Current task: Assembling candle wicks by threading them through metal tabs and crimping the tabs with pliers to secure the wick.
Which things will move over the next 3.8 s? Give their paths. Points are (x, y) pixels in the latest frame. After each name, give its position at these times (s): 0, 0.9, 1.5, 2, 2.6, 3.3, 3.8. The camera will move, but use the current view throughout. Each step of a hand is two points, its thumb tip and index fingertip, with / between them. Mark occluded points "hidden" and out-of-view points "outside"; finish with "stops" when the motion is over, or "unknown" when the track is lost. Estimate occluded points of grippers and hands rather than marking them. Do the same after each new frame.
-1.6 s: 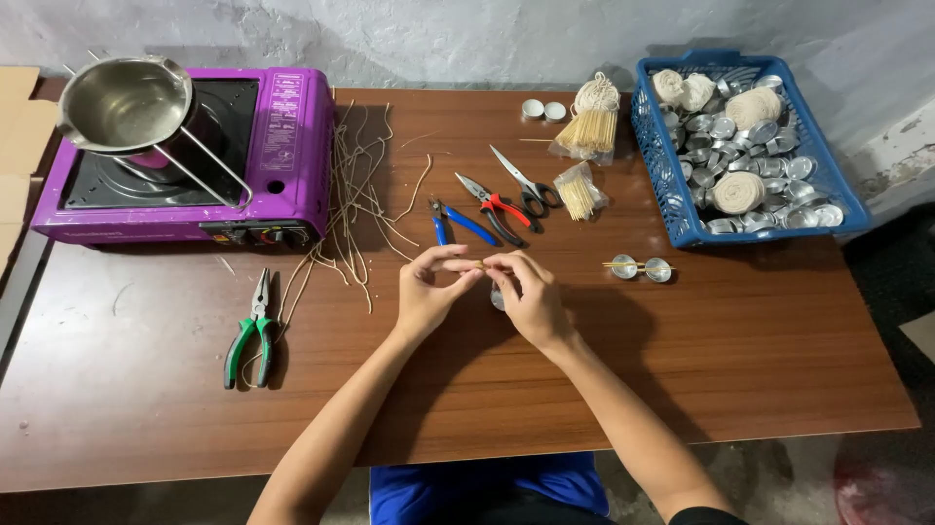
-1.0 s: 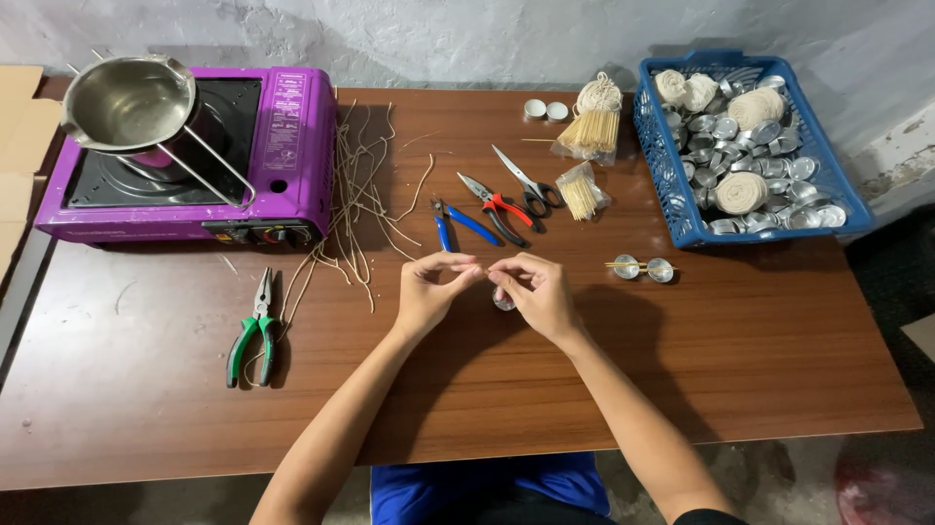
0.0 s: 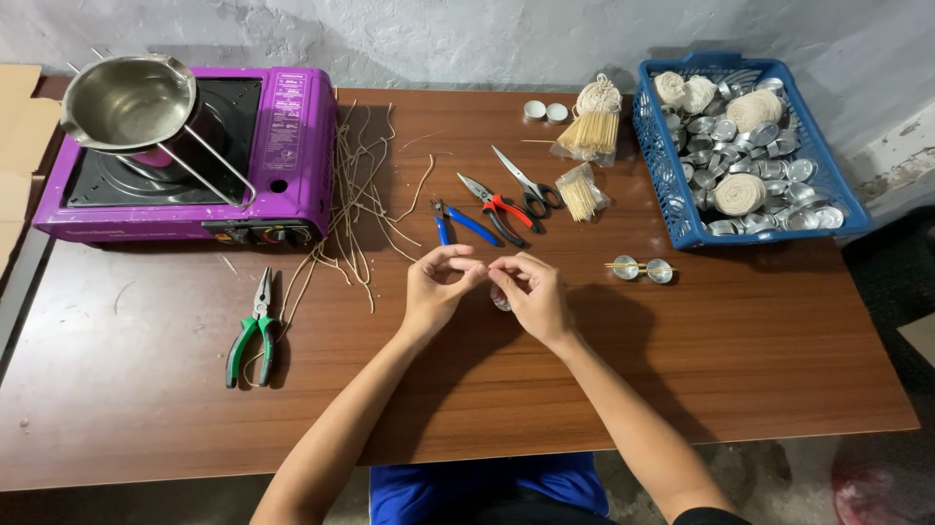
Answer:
red and black needle-nose pliers: (495, 206) (495, 206) (495, 206) (495, 206) (495, 206) (493, 204) (516, 203)
thin wooden sticks: (485, 268) (483, 272) (478, 273) (477, 269) (483, 261) (453, 251) (451, 251)
left hand: (487, 270)/(474, 247) (483, 270)/(477, 265) (479, 270)/(475, 273) (476, 267)/(472, 271) (488, 266)/(486, 260) (457, 250)/(450, 231) (456, 248)/(445, 231)
right hand: (493, 268)/(489, 269) (491, 272)/(489, 273) (490, 280)/(484, 276) (484, 275)/(478, 270) (496, 267)/(508, 260) (495, 229)/(511, 221) (518, 224)/(531, 230)

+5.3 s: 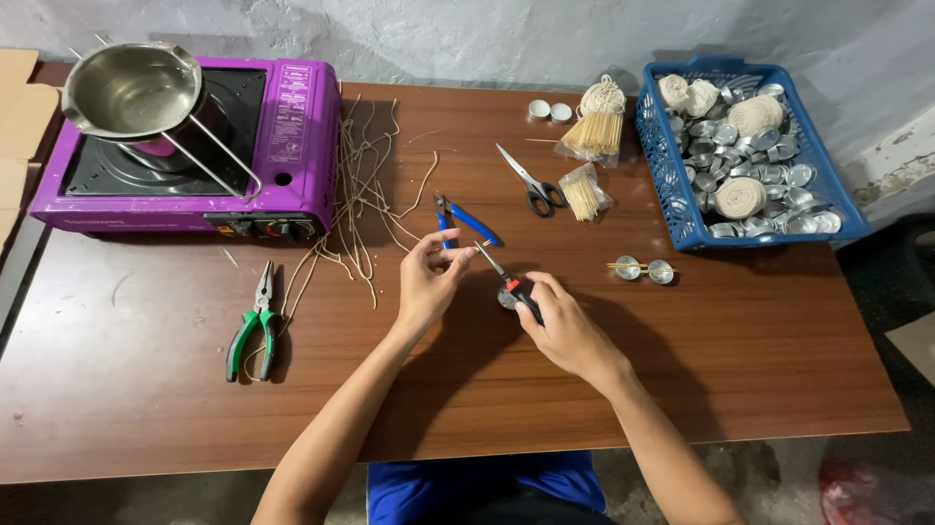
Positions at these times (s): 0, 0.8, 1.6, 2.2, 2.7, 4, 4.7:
left hand: (472, 252)/(460, 233) (477, 247)/(482, 244) (479, 256)/(486, 256) stops
right hand: (516, 302)/(533, 307) (515, 296)/(524, 304) (516, 303)/(525, 303) (519, 303)/(529, 308) (507, 303)/(516, 310) (513, 304)/(517, 292) (518, 302)/(522, 289)

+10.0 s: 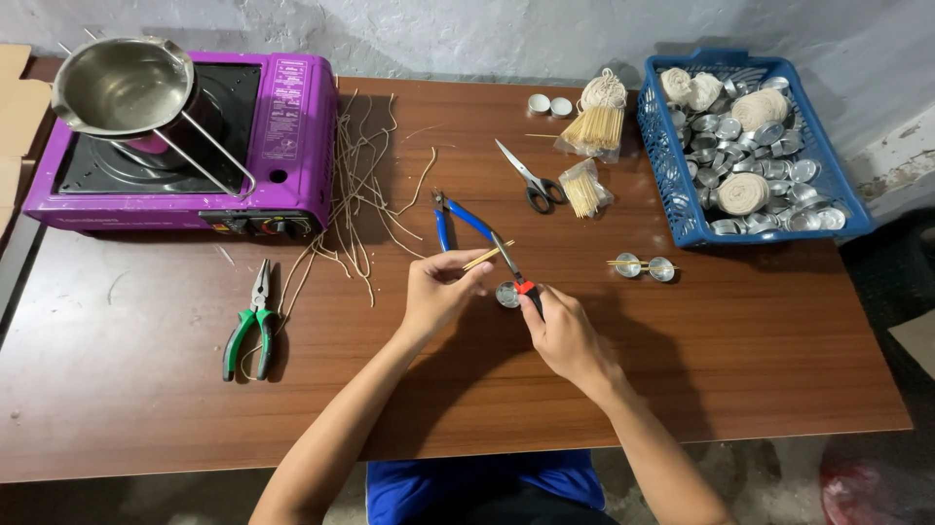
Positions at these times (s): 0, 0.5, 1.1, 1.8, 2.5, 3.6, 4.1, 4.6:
right hand: (521, 295)/(523, 303) (515, 299)/(520, 315) (514, 297)/(520, 313) (513, 301)/(519, 308) (512, 310)/(525, 295) (516, 306)/(527, 291) (518, 305)/(528, 292) (511, 302)/(524, 284)

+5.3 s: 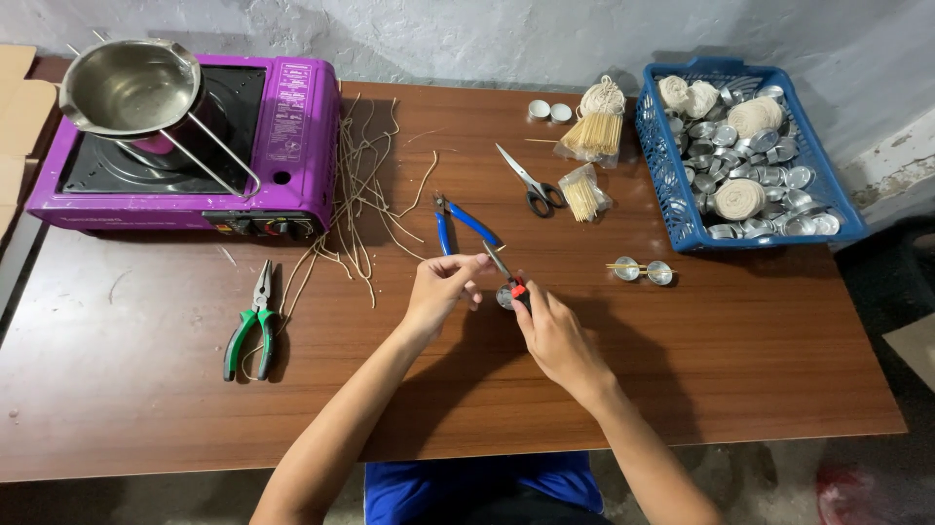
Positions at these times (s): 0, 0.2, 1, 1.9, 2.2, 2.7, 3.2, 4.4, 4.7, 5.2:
right hand: (512, 301)/(523, 280) (511, 303)/(521, 282) (511, 306)/(522, 289) (509, 307)/(518, 298) (506, 306)/(517, 296) (508, 305)/(515, 292) (512, 306)/(523, 291) stops

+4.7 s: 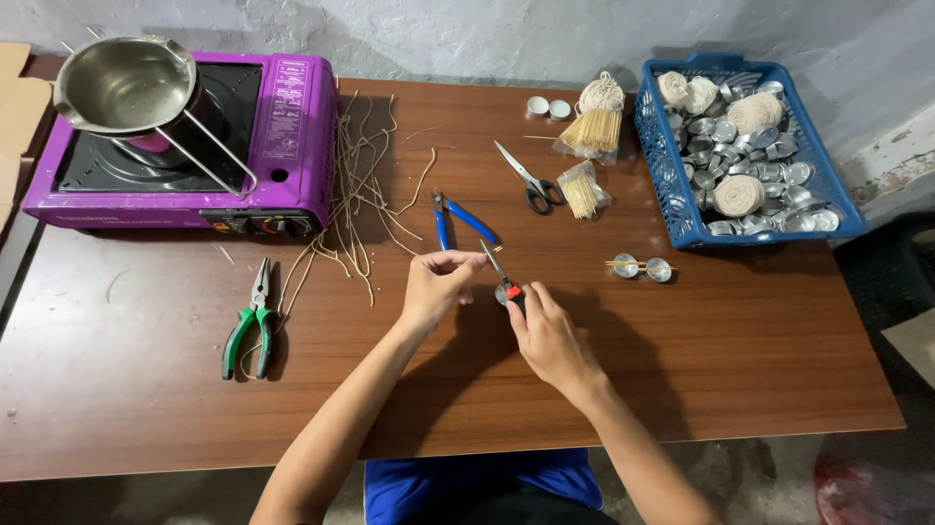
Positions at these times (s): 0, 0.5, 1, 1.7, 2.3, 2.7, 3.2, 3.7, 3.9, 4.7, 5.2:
red and black needle-nose pliers: (513, 292) (515, 290) (518, 290) (528, 277) (500, 198) (501, 202) stops
thin wooden sticks: (475, 258) (477, 258) (473, 255) (463, 250) (442, 241) (455, 250) (480, 262) (493, 259) stops
left hand: (484, 260)/(483, 255) (488, 258)/(485, 254) (484, 254)/(482, 250) (471, 249)/(474, 246) (448, 239)/(450, 240) (461, 253)/(460, 247) (486, 267)/(486, 261) (486, 263)/(487, 256) (488, 262)/(490, 262) (489, 264)/(487, 257) (495, 265)/(492, 257)
right hand: (506, 306)/(521, 291) (510, 305)/(524, 291) (513, 305)/(525, 287) (517, 293)/(532, 275) (489, 209)/(517, 196) (499, 211)/(516, 194) (492, 268)/(487, 254) (502, 262)/(502, 261) (508, 267)/(507, 265) stops

